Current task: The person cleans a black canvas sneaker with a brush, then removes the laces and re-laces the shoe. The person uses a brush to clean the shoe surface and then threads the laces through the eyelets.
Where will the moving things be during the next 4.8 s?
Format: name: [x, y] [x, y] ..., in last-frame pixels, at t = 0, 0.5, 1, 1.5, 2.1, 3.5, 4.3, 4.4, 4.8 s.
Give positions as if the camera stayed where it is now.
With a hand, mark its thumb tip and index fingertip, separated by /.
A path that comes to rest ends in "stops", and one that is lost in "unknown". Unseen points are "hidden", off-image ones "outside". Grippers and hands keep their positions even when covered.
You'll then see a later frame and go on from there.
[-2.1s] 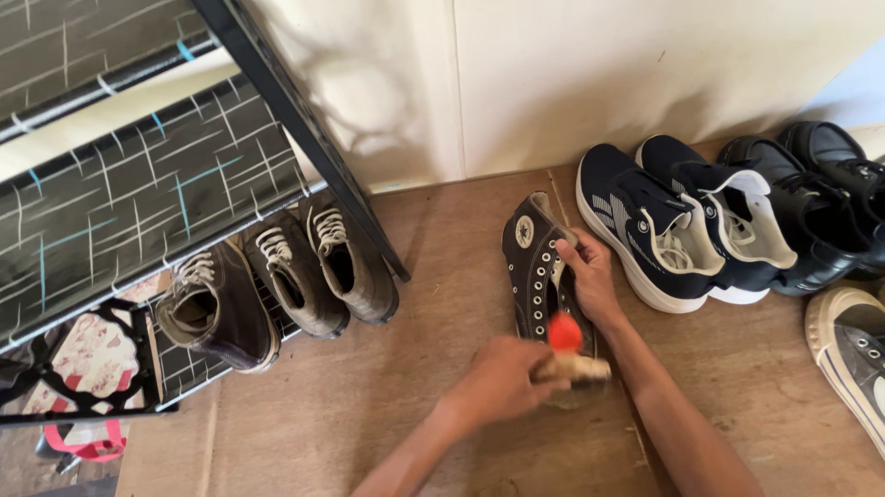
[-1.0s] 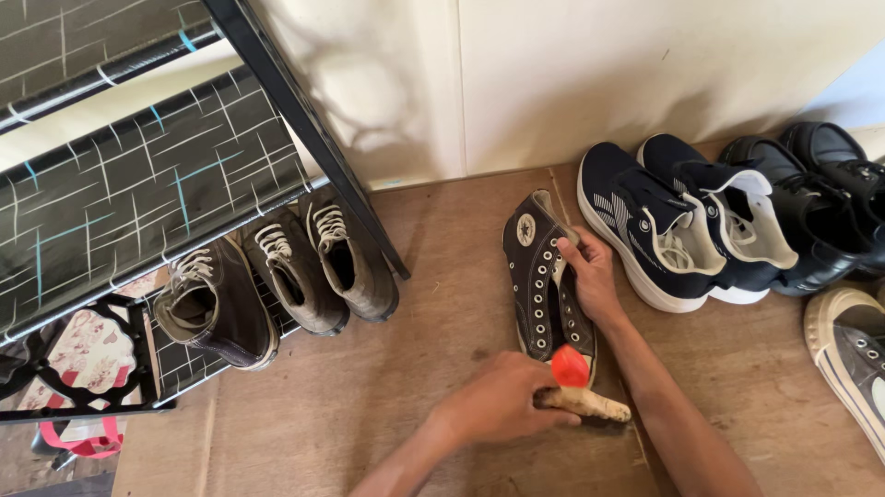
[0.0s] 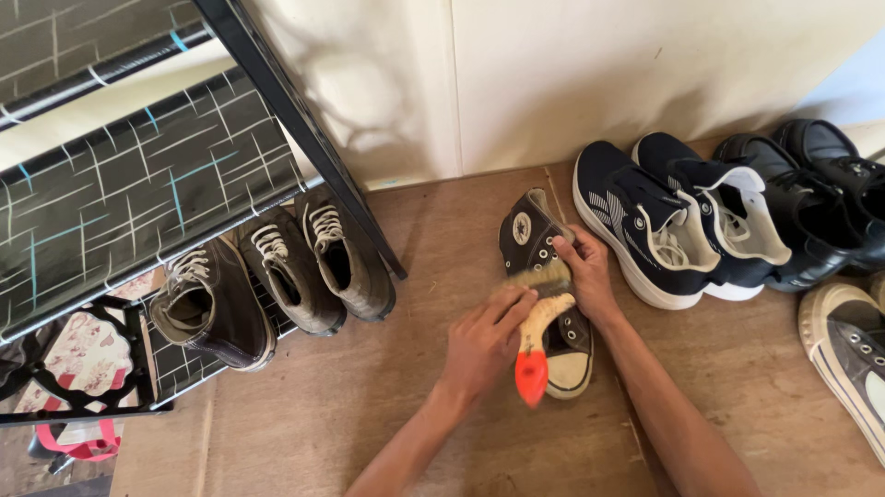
paintbrush with red-tipped handle: [536, 323] [542, 329] [556, 365] [539, 327] [544, 332] [572, 376] [583, 394] [580, 394] [564, 342]
left hand: [516, 322]/[533, 293] [529, 338]/[538, 312] [541, 382]/[544, 359] [525, 330]/[540, 301] [531, 336]/[543, 306] [554, 393]/[559, 363] [567, 417]/[564, 391] [566, 413]/[566, 387] [546, 350]/[553, 324]

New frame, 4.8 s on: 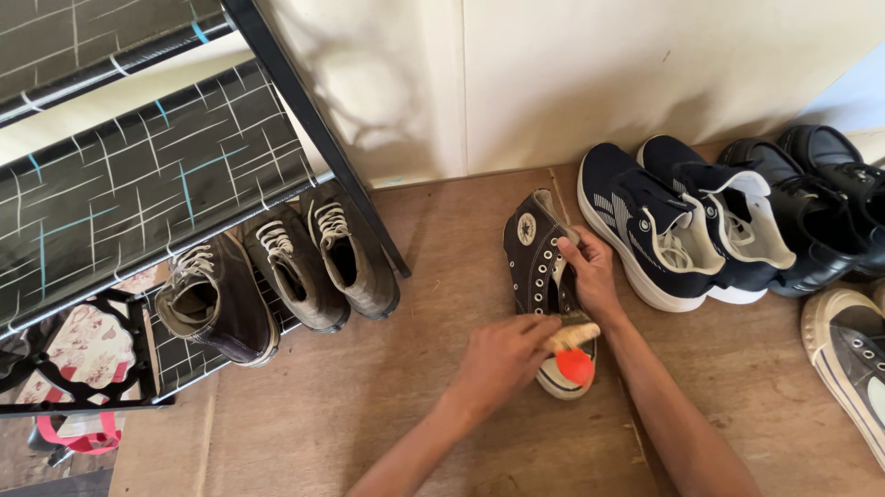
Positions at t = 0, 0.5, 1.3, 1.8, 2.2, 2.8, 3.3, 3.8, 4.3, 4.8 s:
paintbrush with red-tipped handle: [568, 341] [570, 361] [548, 323] [532, 308] [530, 331] [523, 315] [518, 315] [532, 325] [527, 307] [558, 348]
left hand: [550, 349]/[558, 323] [563, 382]/[548, 365] [534, 338]/[542, 307] [520, 318]/[525, 292] [520, 348]/[523, 326] [512, 333]/[511, 313] [514, 332]/[508, 318] [525, 343]/[515, 330] [516, 325]/[520, 292] [556, 373]/[531, 359]

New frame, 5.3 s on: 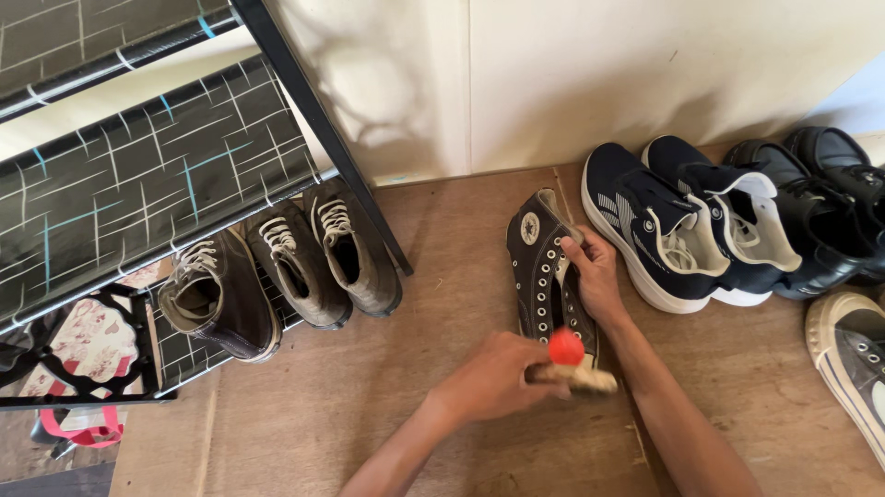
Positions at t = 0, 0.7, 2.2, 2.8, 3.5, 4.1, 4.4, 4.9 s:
paintbrush with red-tipped handle: [571, 371] [571, 372] [572, 356] [470, 206] [477, 157] stops
black high-top canvas sneaker: [553, 293] [553, 292] [552, 291] [554, 294] [554, 297] [553, 298] [542, 312] [531, 332]
left hand: [559, 393]/[538, 377] [557, 387]/[560, 365] [551, 363]/[564, 339] [479, 227]/[461, 206] [473, 171]/[470, 152] [531, 236]/[507, 199] [554, 304]/[517, 240] [536, 320]/[498, 250]
right hand: [565, 240]/[557, 240] [565, 240]/[556, 238] [562, 239]/[554, 240] [565, 239]/[556, 238] [564, 241]/[556, 241] [562, 241]/[555, 241] [553, 257]/[545, 256] [533, 290]/[535, 278]

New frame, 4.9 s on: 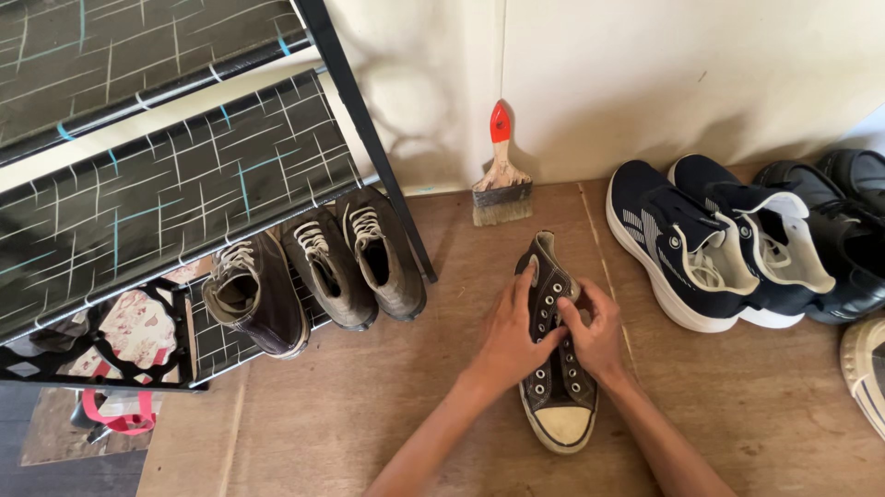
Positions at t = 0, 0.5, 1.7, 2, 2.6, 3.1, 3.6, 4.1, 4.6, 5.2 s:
white shoelace: hidden hidden hidden hidden [573, 263] [572, 308] [573, 320] [553, 297] [571, 313] [559, 304]
left hand: [562, 331]/[527, 260] [525, 312]/[502, 255] [542, 302]/[542, 297] [547, 301]/[549, 300] [562, 267]/[561, 252] [566, 280]/[562, 277] [571, 306]/[564, 298] [513, 268]/[512, 263] [583, 312]/[572, 304] [560, 295]/[550, 260]
right hand: [560, 302]/[562, 290] [579, 297]/[589, 274] [584, 292]/[585, 276] [584, 292]/[584, 275] [581, 295]/[592, 249] [573, 288]/[570, 271] [580, 308]/[574, 314] [606, 310]/[612, 315] [605, 319]/[608, 325] [604, 319]/[609, 329]

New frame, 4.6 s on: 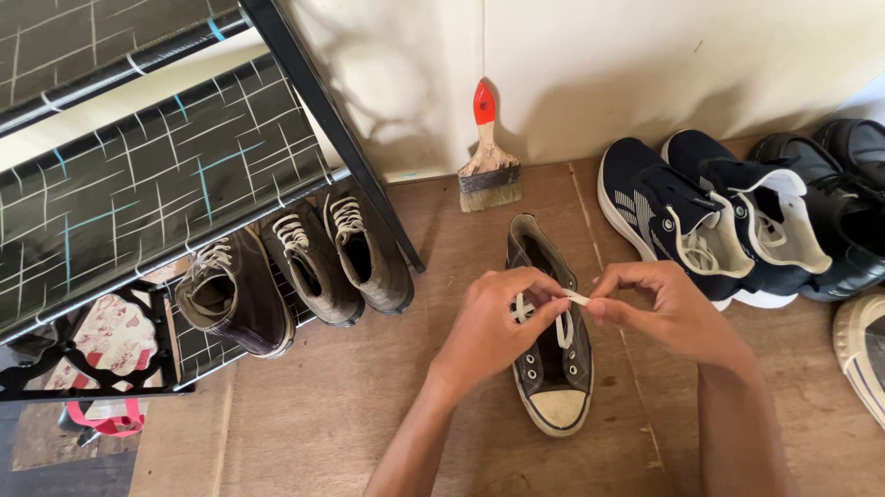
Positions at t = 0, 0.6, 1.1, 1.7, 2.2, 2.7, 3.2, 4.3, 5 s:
white shoelace: [557, 306] [545, 297] [534, 296] [544, 301] [556, 311] [548, 301] [545, 303] [563, 303] [570, 307]
left hand: [569, 307]/[558, 298] [545, 290]/[534, 253] [486, 246]/[486, 243] [517, 265]/[516, 261] [578, 309]/[577, 293] [511, 271]/[521, 243] [501, 250]/[501, 250] [547, 290]/[544, 244] [575, 312]/[569, 307]
right hand: [593, 311]/[596, 317] [592, 311]/[598, 320] [601, 306]/[606, 319] [599, 307]/[605, 320] [599, 306]/[606, 319] [599, 308]/[603, 321] [602, 307]/[604, 320] [594, 304]/[599, 318] [603, 288]/[593, 304]

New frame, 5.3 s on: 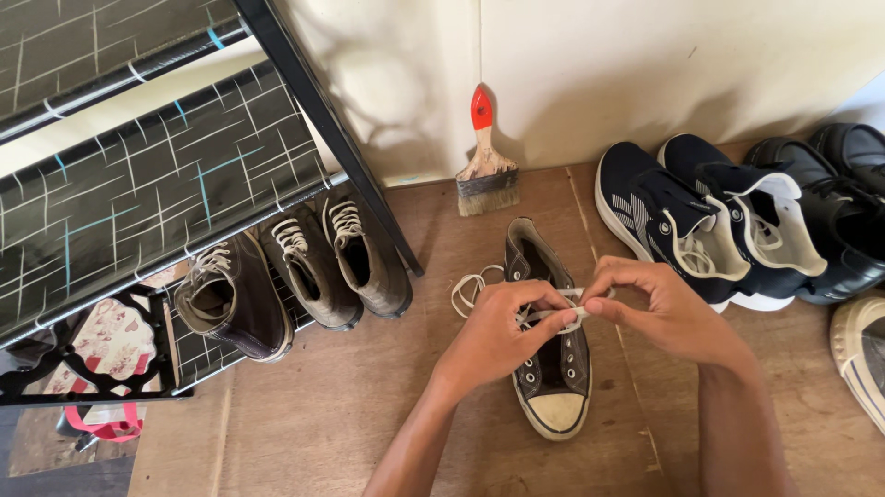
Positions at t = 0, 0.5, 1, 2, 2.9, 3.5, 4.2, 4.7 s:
white shoelace: [566, 308] [552, 303] [556, 305] [559, 313] [535, 298] [542, 302] [534, 307] [565, 321]
left hand: [573, 315]/[565, 312] [533, 289]/[530, 283] [546, 305]/[548, 295] [579, 317]/[569, 310] [509, 266]/[500, 266] [531, 280]/[524, 280] [506, 263]/[503, 262] [566, 309]/[560, 304]
right hand: [587, 310]/[585, 311] [599, 316]/[600, 311] [595, 333]/[572, 291] [585, 316]/[588, 325] [588, 317]/[592, 326] [591, 311]/[592, 325] [599, 305]/[593, 322] [592, 312]/[590, 331]

